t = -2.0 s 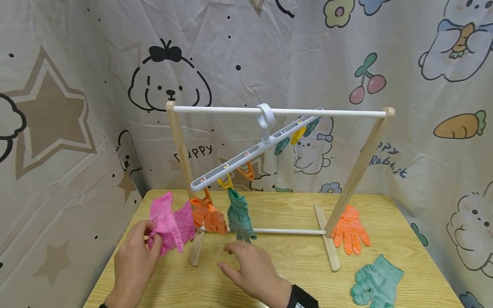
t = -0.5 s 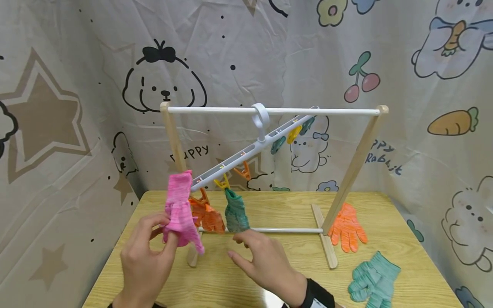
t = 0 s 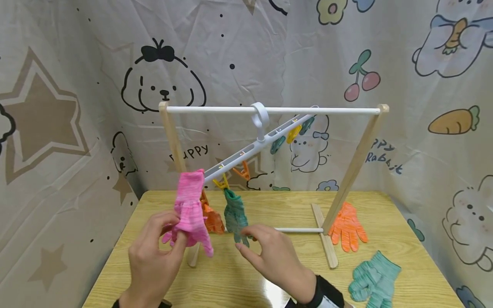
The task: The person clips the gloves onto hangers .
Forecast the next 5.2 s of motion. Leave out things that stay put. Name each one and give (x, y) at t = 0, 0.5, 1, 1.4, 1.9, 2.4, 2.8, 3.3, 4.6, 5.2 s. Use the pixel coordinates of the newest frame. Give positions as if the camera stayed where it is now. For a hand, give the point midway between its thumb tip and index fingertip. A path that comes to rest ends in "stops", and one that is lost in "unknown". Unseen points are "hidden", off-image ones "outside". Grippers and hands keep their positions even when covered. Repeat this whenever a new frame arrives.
pink knit glove: (190, 211) (204, 213) (220, 213) (233, 218) (242, 223) (250, 228) (254, 234) (256, 236) (254, 229) (250, 219)
left hand: (179, 220) (190, 222) (206, 222) (218, 227) (227, 230) (235, 235) (239, 241) (240, 243) (240, 236) (239, 227)
right hand: (233, 236) (242, 224) (249, 214) (253, 206) (255, 197) (260, 186) (258, 177) (244, 172) (235, 170) (236, 169)

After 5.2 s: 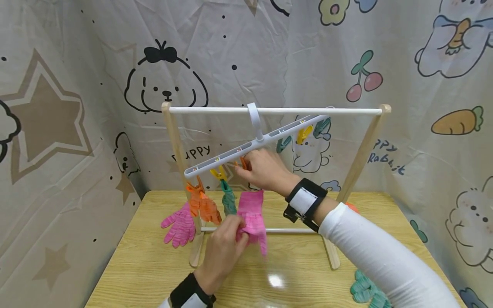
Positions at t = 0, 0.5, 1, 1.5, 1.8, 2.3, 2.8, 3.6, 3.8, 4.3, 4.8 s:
pink knit glove: (252, 219) (247, 210) (246, 206) (245, 203) (247, 202) stops
left hand: (241, 227) (237, 218) (237, 214) (235, 210) (236, 209) (235, 206) stops

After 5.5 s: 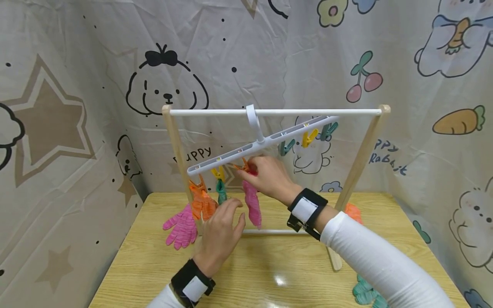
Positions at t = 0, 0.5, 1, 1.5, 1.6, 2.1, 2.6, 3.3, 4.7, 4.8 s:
pink knit glove: (252, 202) (242, 200) stops
left hand: (239, 207) (237, 213) (239, 223) (236, 226) (235, 226) (238, 234) (238, 240) (239, 251) (260, 258) (261, 258)
right hand: (240, 174) (241, 173) (251, 186) (254, 204) (254, 207) (257, 220) (259, 232) (262, 248) (291, 252) (293, 252)

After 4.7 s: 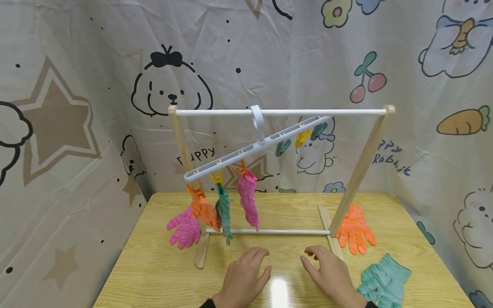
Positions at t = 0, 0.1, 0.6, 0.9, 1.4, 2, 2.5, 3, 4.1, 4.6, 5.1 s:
green knit glove: (384, 281) (384, 281) (384, 281) (384, 281) (384, 281) (383, 280) (381, 280) (380, 281) (368, 267) (358, 257) (344, 244)
left hand: (264, 257) (265, 257) (272, 259) (277, 262) (284, 268) (287, 272) (288, 272) (288, 271) (290, 259) (284, 241) (281, 229)
right hand: (295, 252) (297, 252) (318, 255) (329, 257) (352, 260) (370, 269) (375, 274) (375, 274) (362, 251) (349, 245) (335, 233)

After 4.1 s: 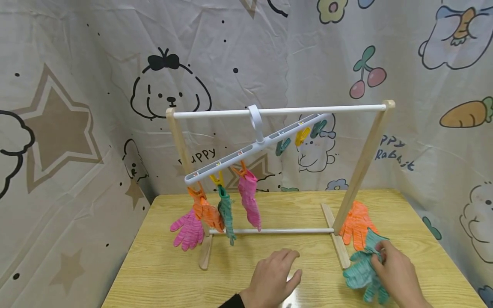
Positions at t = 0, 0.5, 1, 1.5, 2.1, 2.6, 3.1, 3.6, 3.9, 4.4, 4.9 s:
green knit glove: (367, 266) (355, 258) (340, 247) (328, 235) (318, 228) (314, 223) (311, 219) (309, 218) stops
left hand: (293, 259) (286, 241) (283, 228) (283, 215) (282, 203) (284, 194) (281, 183) (279, 170) (280, 163) (278, 155) (281, 148)
right hand: (366, 249) (353, 243) (337, 231) (327, 222) (317, 215) (312, 210) (309, 207) (307, 206) stops

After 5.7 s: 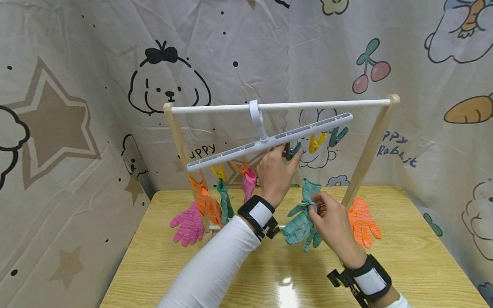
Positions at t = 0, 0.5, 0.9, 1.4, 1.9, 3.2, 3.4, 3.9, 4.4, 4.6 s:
green knit glove: (305, 216) (303, 216) (302, 215) (298, 212) (294, 206) (293, 202) stops
right hand: (303, 203) (301, 203) (301, 202) (297, 198) (293, 192) (292, 185) stops

